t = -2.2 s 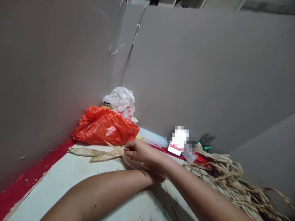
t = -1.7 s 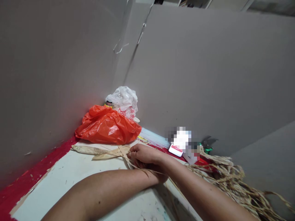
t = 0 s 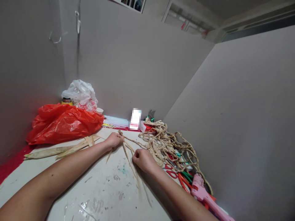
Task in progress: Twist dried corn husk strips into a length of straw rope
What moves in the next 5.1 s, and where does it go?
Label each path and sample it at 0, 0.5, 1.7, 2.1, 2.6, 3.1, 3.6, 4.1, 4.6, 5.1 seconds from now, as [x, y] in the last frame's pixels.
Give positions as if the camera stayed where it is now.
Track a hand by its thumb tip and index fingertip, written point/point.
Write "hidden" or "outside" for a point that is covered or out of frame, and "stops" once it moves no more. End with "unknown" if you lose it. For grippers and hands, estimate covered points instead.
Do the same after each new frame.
narrow dried corn husk strip: [137, 172] [143, 158] [146, 161] [131, 144] [129, 144] [141, 161] [130, 147] [140, 163] [145, 164] hidden
right hand: [135, 157]/[136, 160] [134, 143]/[136, 142] [133, 142]/[132, 144] [133, 142]/[131, 145] [132, 143]/[129, 145] [129, 142]/[128, 143] [127, 142]/[129, 142] [128, 142]/[127, 147] [129, 142]/[128, 147] [125, 142]/[122, 147]

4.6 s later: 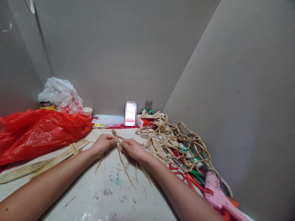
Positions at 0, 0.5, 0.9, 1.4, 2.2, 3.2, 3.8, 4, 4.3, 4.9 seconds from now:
left hand: [120, 140]/[118, 143] [118, 141]/[117, 146] [117, 140]/[116, 142] [116, 141]/[114, 140] [116, 140]/[115, 140] [114, 139]/[116, 141] [118, 143]/[117, 147] [120, 144]/[118, 146] [119, 146]/[115, 143] [121, 144]/[117, 144]
right hand: [122, 144]/[122, 151] [118, 144]/[115, 151] [111, 145]/[112, 151] [112, 138]/[115, 146] [115, 143]/[116, 144] [118, 143]/[120, 144] [118, 145]/[120, 149] [118, 144]/[119, 147] stops

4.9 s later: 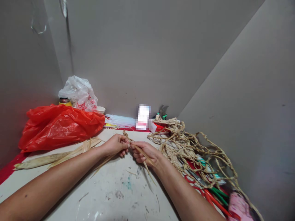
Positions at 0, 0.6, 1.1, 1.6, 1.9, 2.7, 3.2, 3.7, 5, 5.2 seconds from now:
left hand: [133, 146]/[128, 146] [132, 143]/[129, 146] [131, 146]/[126, 147] [130, 145]/[127, 146] [131, 145]/[125, 146] [131, 144]/[128, 146] [128, 146]/[126, 148] [130, 153]/[130, 152] [132, 148]/[128, 151] [130, 148]/[128, 151]
right hand: [130, 145]/[133, 149] [130, 145]/[133, 149] [131, 148]/[132, 154] [126, 151]/[126, 157] [125, 152]/[125, 159] [129, 144]/[133, 148] [129, 147]/[129, 148] [128, 148]/[133, 149] [131, 148]/[131, 154] [131, 149]/[131, 155]

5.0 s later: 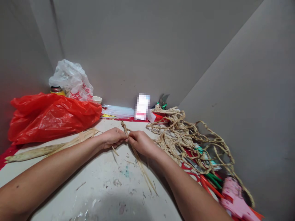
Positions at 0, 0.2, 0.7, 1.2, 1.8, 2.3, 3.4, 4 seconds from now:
right hand: [128, 139]/[129, 144] [129, 139]/[129, 145] [127, 146]/[128, 154] [127, 129]/[128, 137] [125, 136]/[128, 141] [125, 138]/[132, 139] [129, 140]/[131, 145] [126, 145]/[131, 154]

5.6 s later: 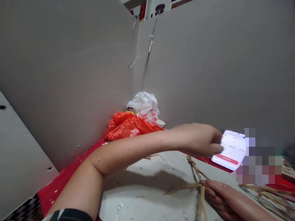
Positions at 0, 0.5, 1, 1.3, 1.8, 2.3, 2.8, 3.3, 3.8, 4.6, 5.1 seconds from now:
flat dried corn husk strip: hidden [126, 161] [145, 165] [120, 161] [138, 169] stops
corn husk strip with curled tip: hidden [154, 153] [154, 153] [154, 153] [148, 152] [149, 151] [155, 153] stops
left hand: [215, 149]/[213, 153] [141, 148]/[137, 148] [149, 146]/[144, 145] [139, 155]/[133, 154] [141, 147]/[141, 149] [149, 146]/[150, 148] [152, 152]/[153, 154] [152, 152]/[154, 155] stops
right hand: [199, 180]/[213, 197] [199, 180]/[212, 193] [200, 179]/[214, 193] [199, 179]/[213, 191] [199, 179]/[213, 192] [199, 179]/[211, 191] [202, 180]/[217, 194] [201, 181]/[215, 192] stops

